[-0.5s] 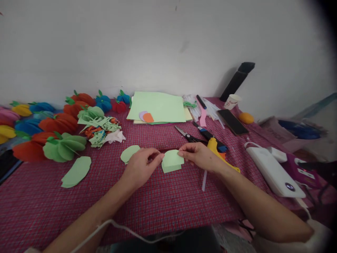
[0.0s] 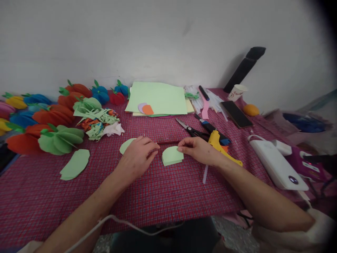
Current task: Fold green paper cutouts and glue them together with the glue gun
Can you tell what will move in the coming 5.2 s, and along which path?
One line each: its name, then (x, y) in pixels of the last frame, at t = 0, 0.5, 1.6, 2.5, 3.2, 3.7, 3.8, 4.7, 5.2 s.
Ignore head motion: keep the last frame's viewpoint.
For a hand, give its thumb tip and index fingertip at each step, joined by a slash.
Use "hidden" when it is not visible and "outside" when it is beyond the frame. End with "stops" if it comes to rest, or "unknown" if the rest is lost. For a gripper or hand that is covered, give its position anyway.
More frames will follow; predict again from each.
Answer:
left hand: (157, 150)/(160, 150) (165, 160)/(167, 150) (171, 166)/(172, 162) (174, 167)/(173, 165) (171, 171)/(172, 167) (164, 160)/(168, 154) (162, 159)/(168, 155) (163, 171)/(173, 164) (161, 171)/(174, 165)
right hand: (177, 148)/(178, 151) (176, 150)/(177, 153) (176, 151)/(177, 154) (176, 151)/(176, 153) (175, 152)/(176, 150) (177, 154)/(175, 156) (176, 154)/(175, 156) (179, 160)/(177, 162) (181, 161)/(168, 159)

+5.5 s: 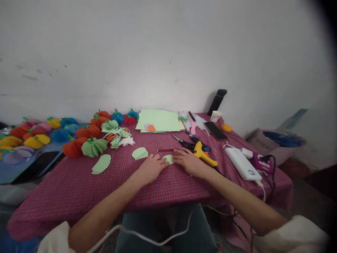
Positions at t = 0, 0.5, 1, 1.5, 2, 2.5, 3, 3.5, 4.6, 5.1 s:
left hand: (162, 167)/(169, 164) (159, 168)/(166, 165) (163, 169)/(167, 165) (163, 169)/(167, 166) (162, 170)/(167, 166) (167, 167)/(169, 160) (173, 175)/(169, 161) (173, 180)/(168, 162) (177, 173)/(170, 159) (177, 174)/(169, 159)
right hand: (181, 163)/(171, 161) (179, 164)/(171, 163) (175, 167)/(167, 165) (180, 164)/(170, 163) (177, 162)/(169, 161) (176, 160)/(168, 159) (176, 163)/(168, 160) (179, 165)/(170, 162) (185, 163)/(174, 159) (172, 163)/(165, 158)

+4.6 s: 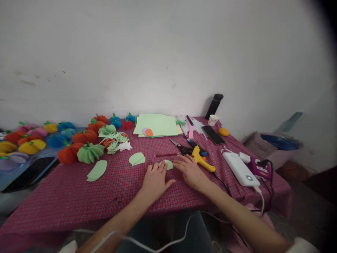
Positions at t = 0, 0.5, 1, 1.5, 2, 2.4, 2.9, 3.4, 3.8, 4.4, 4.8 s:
red pencil: (166, 155) (166, 155) (164, 156) (164, 159) (167, 161) (168, 167) (175, 163) (174, 158) (169, 146) (165, 145) (167, 147)
left hand: (174, 180)/(168, 164) (174, 180)/(167, 164) (175, 184)/(169, 172) (179, 184)/(166, 171) (178, 184)/(167, 173) (176, 184)/(168, 173) (175, 183)/(168, 176) (172, 183)/(168, 173) (163, 150)/(165, 147) (163, 141)/(163, 146) (166, 144)/(167, 149)
right hand: (183, 169)/(172, 164) (170, 169)/(163, 163) (169, 156)/(166, 155) (171, 162)/(167, 161) (174, 162)/(171, 162) (177, 169)/(172, 166) (182, 165)/(177, 162) (175, 158)/(175, 158) (170, 150)/(169, 142) (168, 148)/(167, 146) (169, 146)/(169, 149)

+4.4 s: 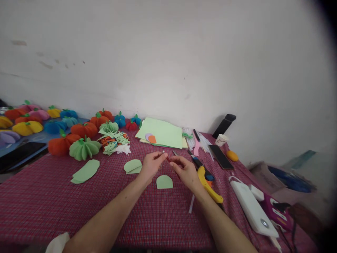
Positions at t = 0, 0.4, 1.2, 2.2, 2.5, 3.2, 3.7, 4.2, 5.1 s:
red pencil: (169, 159) (172, 162) (171, 162) (172, 161) (173, 162) (174, 164) (172, 163) (174, 161) (165, 183)
left hand: (167, 153)/(167, 159) (170, 158)/(170, 163) (170, 158)/(171, 159) (169, 161)/(171, 158) (170, 162)/(172, 160) (168, 160)/(170, 158) (171, 164)/(173, 161) (168, 162)/(169, 157) (181, 211)/(166, 195)
right hand: (172, 163)/(170, 160) (174, 161)/(172, 164) (174, 161)/(171, 162) (174, 163)/(172, 164) (178, 159)/(176, 162) (182, 157)/(181, 161) (174, 162)/(173, 163) (178, 165)/(175, 162) (170, 182)/(166, 184)

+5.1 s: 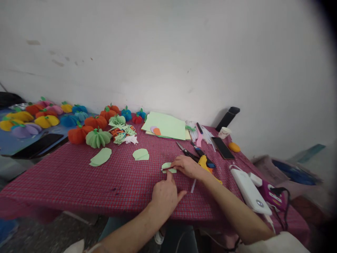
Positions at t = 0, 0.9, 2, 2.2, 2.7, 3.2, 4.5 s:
red pencil: (170, 168) (175, 158) (180, 164) (173, 172) (180, 171) (178, 177) (172, 172)
left hand: (183, 191)/(170, 179) (182, 185)/(172, 178) (170, 180)/(167, 170) (170, 180)/(168, 171) (170, 180)/(167, 173) (170, 182)/(169, 176) (167, 182)/(168, 172)
right hand: (174, 167)/(170, 169) (178, 162)/(176, 159) (182, 170)/(178, 165) (177, 174)/(173, 169) (182, 175)/(178, 172) (181, 182)/(177, 175) (174, 175)/(172, 169)

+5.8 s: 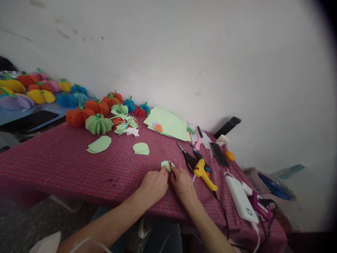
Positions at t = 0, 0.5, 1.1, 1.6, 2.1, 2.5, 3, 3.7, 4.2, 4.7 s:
red pencil: (172, 169) (173, 167) (169, 171) (165, 175) (167, 171) (165, 172) (167, 171) (166, 171) (164, 173) (166, 170)
left hand: (166, 181)/(167, 169) (164, 173)/(165, 170) (167, 160)/(170, 165) (166, 160)/(169, 165) (167, 161)/(169, 165) stops
right hand: (175, 173)/(171, 167) (176, 172)/(173, 167) (172, 175)/(168, 168) (167, 177)/(162, 172) (170, 173)/(165, 166) (167, 177)/(161, 171) (171, 174)/(166, 166) (169, 176)/(164, 168) (167, 177)/(161, 171) (169, 174)/(164, 167)

